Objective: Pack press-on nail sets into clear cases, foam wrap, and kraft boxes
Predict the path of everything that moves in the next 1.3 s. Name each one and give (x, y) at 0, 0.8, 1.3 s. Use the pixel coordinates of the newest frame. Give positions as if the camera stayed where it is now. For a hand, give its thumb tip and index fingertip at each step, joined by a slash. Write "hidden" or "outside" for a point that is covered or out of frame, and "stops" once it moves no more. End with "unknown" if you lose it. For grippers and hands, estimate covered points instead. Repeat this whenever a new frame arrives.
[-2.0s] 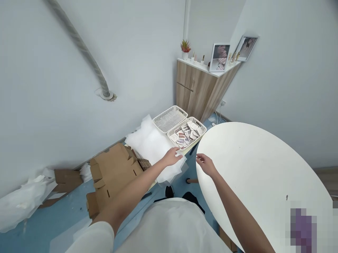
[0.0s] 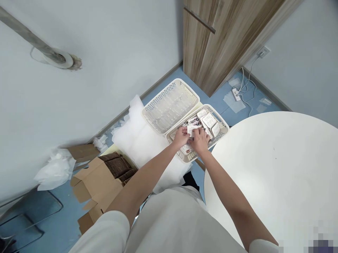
pink press-on nail set card: (193, 131) (185, 160) (200, 209)
left hand: (190, 136)/(189, 129) (177, 168)/(179, 167) (192, 223)/(194, 217)
right hand: (191, 139)/(193, 132) (181, 174)/(186, 166) (207, 242)/(217, 220)

